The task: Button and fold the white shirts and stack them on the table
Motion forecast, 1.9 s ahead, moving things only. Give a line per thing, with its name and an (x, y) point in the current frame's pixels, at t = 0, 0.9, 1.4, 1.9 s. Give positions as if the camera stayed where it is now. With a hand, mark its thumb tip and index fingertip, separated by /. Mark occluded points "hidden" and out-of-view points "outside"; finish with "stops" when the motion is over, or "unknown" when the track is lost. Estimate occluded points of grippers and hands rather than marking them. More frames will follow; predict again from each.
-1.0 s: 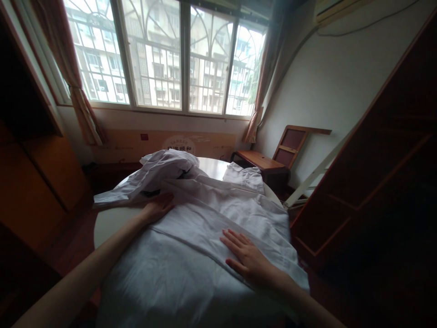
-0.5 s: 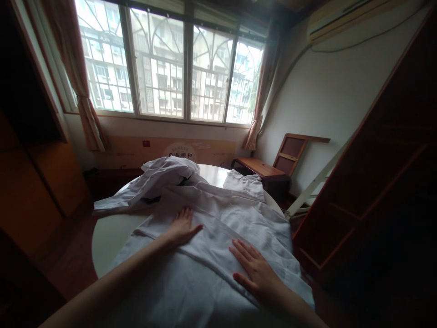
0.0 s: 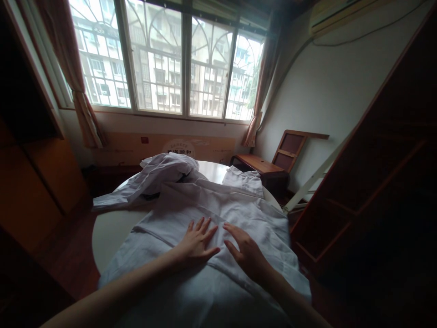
left hand: (218, 249)/(218, 227) (174, 210)/(171, 201) (174, 210)/(172, 203) (173, 206)/(169, 193)
right hand: (226, 241)/(220, 227) (265, 252)/(266, 236) unknown

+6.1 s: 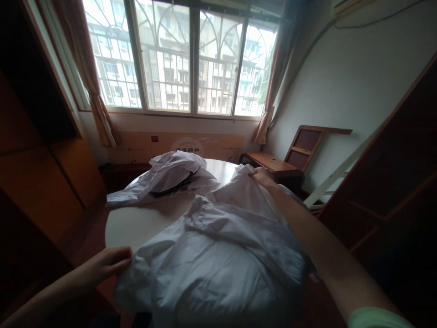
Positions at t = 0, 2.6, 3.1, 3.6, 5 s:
white button-up shirt: (218, 246) (209, 241) (208, 234) (213, 229) (210, 233)
left hand: (136, 259)/(128, 268) (159, 190)/(154, 194) (153, 175)/(152, 177) (173, 165)/(167, 157) (211, 257)/(218, 236)
right hand: (248, 175)/(252, 175) (267, 192)/(269, 192) (275, 182)/(274, 184) (274, 170)/(273, 172) (241, 210)/(236, 204)

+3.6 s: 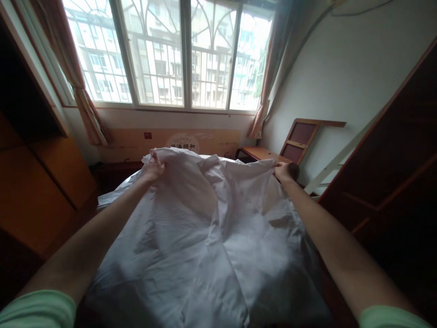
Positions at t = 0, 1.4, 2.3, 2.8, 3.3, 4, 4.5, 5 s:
white button-up shirt: (210, 228) (207, 233) (203, 232) stops
left hand: (165, 162)/(159, 153) (208, 259)/(215, 236) (216, 202)/(214, 188) (208, 191)/(209, 179) unknown
right hand: (272, 165)/(271, 167) (239, 207)/(233, 201) (248, 206)/(245, 203) (247, 206)/(243, 204) (242, 206)/(238, 204) (228, 304)/(238, 297) outside (298, 259)/(297, 257)

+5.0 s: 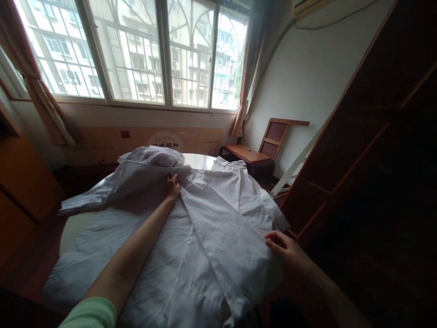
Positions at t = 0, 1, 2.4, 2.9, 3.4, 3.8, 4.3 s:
white button-up shirt: (182, 228) (185, 226) (183, 233) (182, 235) (179, 210) (185, 205) (184, 208)
left hand: (177, 183)/(180, 175) (200, 194)/(199, 185) outside/(152, 320) unknown
right hand: (265, 239)/(266, 239) (235, 236)/(230, 220) (237, 311)/(228, 286) (281, 275)/(270, 265) (278, 219)/(276, 223) (253, 195)/(254, 193) (273, 215)/(275, 217)

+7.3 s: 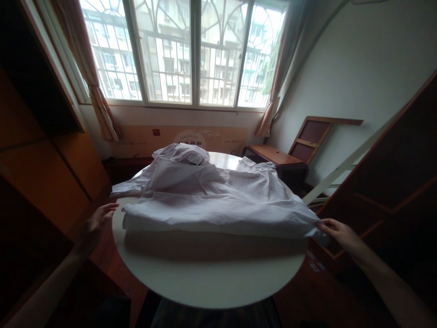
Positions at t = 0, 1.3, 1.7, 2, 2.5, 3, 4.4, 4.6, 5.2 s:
left hand: (116, 211)/(120, 209) (129, 214)/(129, 202) (135, 216)/(135, 210) (140, 211)/(139, 207) (147, 204)/(143, 195) (227, 220)/(229, 205) (149, 207)/(146, 200) (150, 221)/(152, 206) (126, 238)/(141, 230)

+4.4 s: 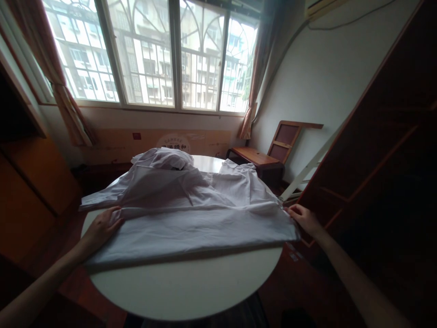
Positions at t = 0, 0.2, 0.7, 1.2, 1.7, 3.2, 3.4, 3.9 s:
white button-up shirt: (195, 214) (193, 213) (194, 212) (193, 212) (195, 215) (196, 211) (195, 213) (193, 228)
left hand: (124, 218)/(122, 210) (126, 234)/(129, 217) (96, 257)/(115, 244) (95, 256)/(115, 244) (141, 228)/(144, 213) (149, 171)/(148, 171) (143, 170)/(141, 171) (108, 236)/(112, 236)
right hand: (284, 210)/(287, 214) (291, 233)/(294, 234) (300, 237)/(298, 235) (305, 238)/(305, 242) (252, 221)/(247, 209) (241, 168)/(241, 167) (252, 166)/(251, 167) (281, 220)/(275, 222)

